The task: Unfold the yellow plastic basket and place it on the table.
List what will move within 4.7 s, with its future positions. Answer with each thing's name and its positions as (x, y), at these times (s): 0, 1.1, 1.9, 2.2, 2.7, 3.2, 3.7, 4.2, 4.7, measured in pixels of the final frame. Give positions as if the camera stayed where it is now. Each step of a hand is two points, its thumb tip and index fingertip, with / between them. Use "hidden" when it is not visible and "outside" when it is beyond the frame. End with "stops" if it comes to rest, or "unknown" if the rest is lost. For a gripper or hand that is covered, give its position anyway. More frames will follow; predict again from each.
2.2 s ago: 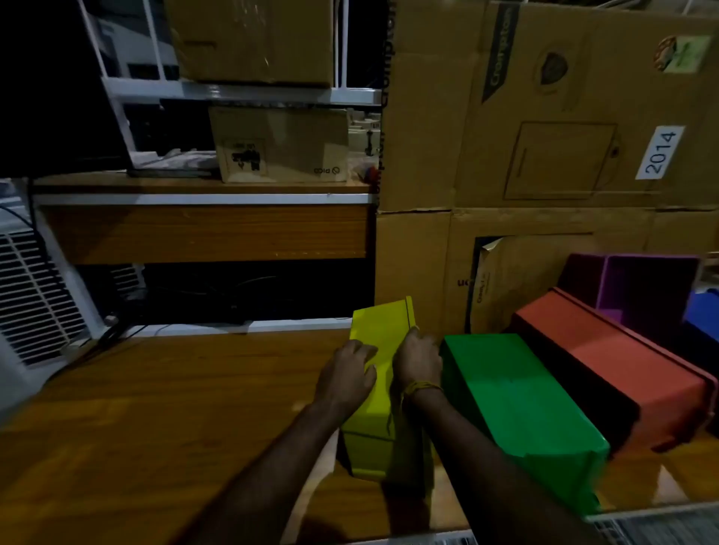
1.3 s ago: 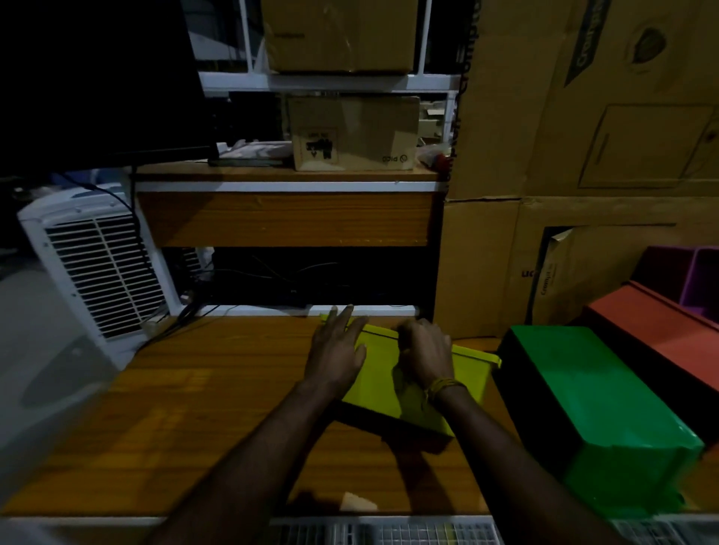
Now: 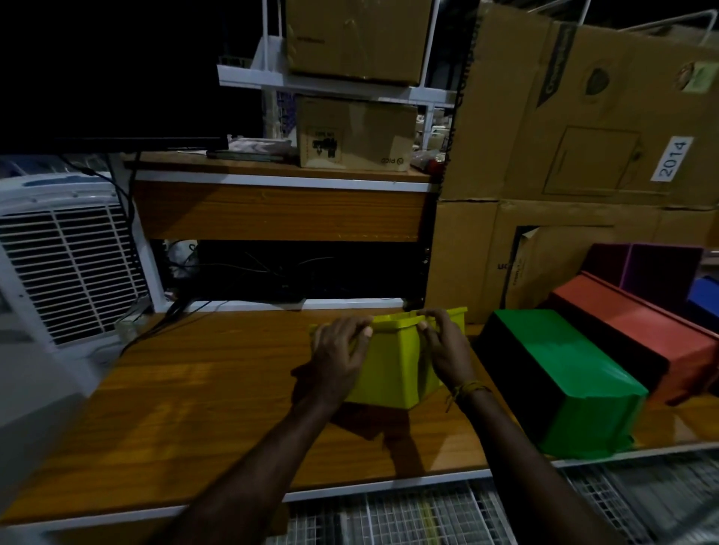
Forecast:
yellow plastic basket: (389, 357) (354, 353) (327, 356) (334, 360) (322, 365) (321, 353) (270, 361) (218, 369) (208, 364)
left hand: (367, 329)/(369, 320) (336, 370)/(340, 360) (333, 390)/(344, 374) (341, 401)/(334, 400) (276, 383)/(277, 372) (252, 309)/(260, 307) (199, 353)/(200, 356) (137, 375)/(143, 379) (262, 367)/(261, 352)
right hand: (421, 324)/(417, 315) (366, 362)/(369, 356) (367, 395)/(368, 384) (383, 388)/(379, 378) (382, 366)/(378, 365) (383, 309)/(374, 329) (310, 357)/(307, 363) (260, 370)/(256, 379) (309, 363)/(312, 353)

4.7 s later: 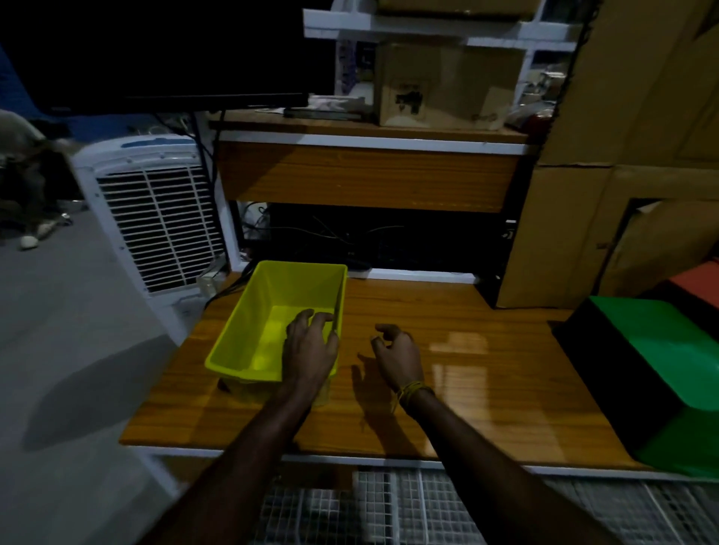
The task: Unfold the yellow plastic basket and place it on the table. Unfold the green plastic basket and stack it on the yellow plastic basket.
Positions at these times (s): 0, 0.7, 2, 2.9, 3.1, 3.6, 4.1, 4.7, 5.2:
green plastic basket: (652, 376) (652, 376) (530, 309) (522, 324) (520, 324) (507, 299) (475, 337) (469, 346) (482, 346)
left hand: (336, 336)/(335, 321) (577, 348)/(571, 326) (548, 337)/(529, 318) (504, 269)/(488, 289) (498, 273)/(481, 292) (469, 323)/(455, 298) (441, 330)/(429, 330) (452, 374)/(439, 357) (455, 371)/(437, 348)
right hand: (383, 336)/(385, 326) (592, 346)/(594, 336) (598, 352)/(622, 330) (650, 291)/(614, 308) (629, 293)/(615, 301) (585, 342)/(593, 326) (562, 357)/(585, 330) (504, 390)/(506, 377) (526, 380)/(533, 369)

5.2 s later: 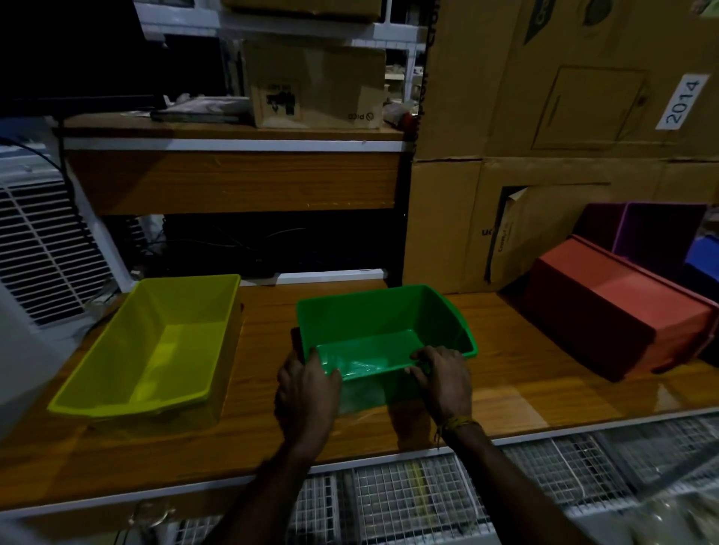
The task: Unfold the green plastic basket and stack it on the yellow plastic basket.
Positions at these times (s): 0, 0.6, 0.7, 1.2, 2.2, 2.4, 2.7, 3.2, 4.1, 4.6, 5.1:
green plastic basket: (382, 340) (379, 343) (378, 340) (374, 349) (359, 345) (355, 352) (348, 353) (333, 350) (124, 283) (105, 319) (131, 336)
left hand: (337, 371)/(321, 351) (377, 373)/(370, 358) (394, 381)/(388, 366) (371, 392)/(369, 387) (308, 283)/(309, 294) (320, 323)/(310, 315) (328, 355)/(320, 343) (322, 341)/(312, 325) (94, 250)/(95, 243) (81, 299)/(83, 291) (108, 336)/(111, 329)
right hand: (408, 369)/(414, 358) (442, 376)/(437, 369) (439, 380)/(433, 365) (434, 381)/(433, 364) (426, 281)/(411, 300) (416, 310)/(405, 330) (389, 342)/(391, 347) (365, 332)/(375, 326) (161, 251)/(178, 243) (143, 303)/(158, 293) (168, 344)/(176, 331)

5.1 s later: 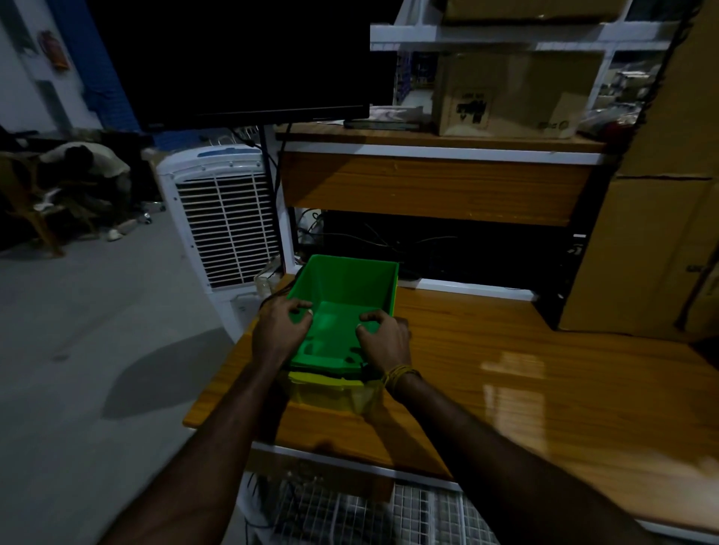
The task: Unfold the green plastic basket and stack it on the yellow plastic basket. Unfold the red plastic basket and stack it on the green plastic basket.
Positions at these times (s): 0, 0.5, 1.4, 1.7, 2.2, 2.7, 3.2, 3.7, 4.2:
green plastic basket: (339, 317) (332, 319) (304, 318) stops
left hand: (310, 312)/(310, 306) (366, 322)/(364, 309) (717, 365)/(705, 338) outside outside outside outside unknown
right hand: (355, 329)/(359, 319) (400, 336)/(404, 318) outside outside outside outside outside unknown

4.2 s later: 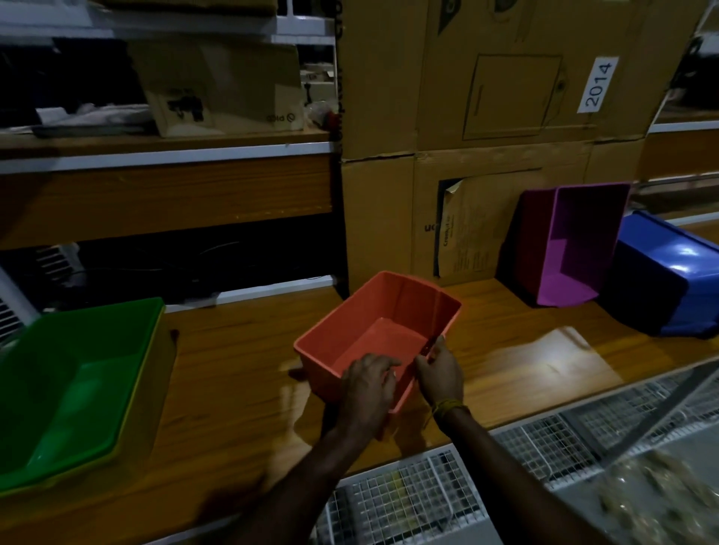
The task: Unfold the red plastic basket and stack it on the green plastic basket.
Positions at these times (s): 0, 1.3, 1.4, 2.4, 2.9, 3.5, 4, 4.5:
red plastic basket: (377, 340) (353, 347) (351, 349) (324, 342) (322, 346) (337, 347) (331, 349) (333, 352)
left hand: (392, 372)/(399, 361) (264, 319)/(261, 306) (270, 327)/(264, 316) (350, 409)/(345, 407) (324, 424)/(324, 409) (294, 410)/(301, 390) (293, 400)/(293, 376) (337, 399)/(332, 407)
right hand: (418, 357)/(432, 341) (418, 323)/(413, 306) (410, 329)/(407, 315) (367, 390)/(359, 373) (361, 378)/(354, 371) (343, 383)/(353, 369) (379, 373)/(378, 373) (385, 374)/(377, 365)

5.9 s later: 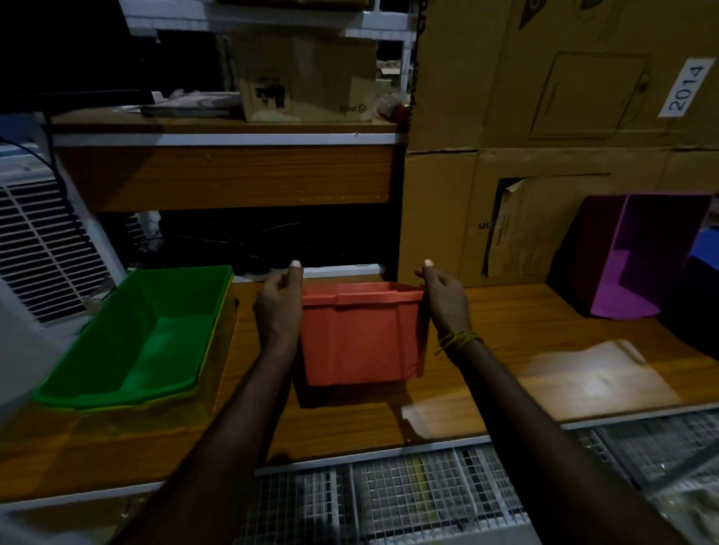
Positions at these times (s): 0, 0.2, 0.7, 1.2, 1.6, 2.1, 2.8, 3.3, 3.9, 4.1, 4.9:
red plastic basket: (362, 333) (361, 337) (356, 339) (362, 327) (366, 326) (351, 333) (308, 331) (154, 267) (103, 302) (118, 313) (133, 328)
left hand: (294, 264)/(303, 277) (306, 279)/(307, 286) (322, 327)/(319, 320) (340, 341)/(332, 327) (338, 344)/(329, 336) (325, 345)/(322, 336) (278, 322)/(279, 317) (104, 244)/(109, 242) (53, 293)/(56, 292) (72, 317)/(75, 314) (282, 321)/(276, 299)
right hand: (427, 263)/(415, 278) (423, 277)/(413, 294) (412, 322)/(406, 334) (401, 326)/(400, 324) (400, 338)/(400, 328) (382, 343)/(384, 335) (340, 322)/(347, 321) (191, 262)/(202, 260) (143, 300)/(154, 295) (149, 319)/(162, 315) (311, 326)/(319, 308)

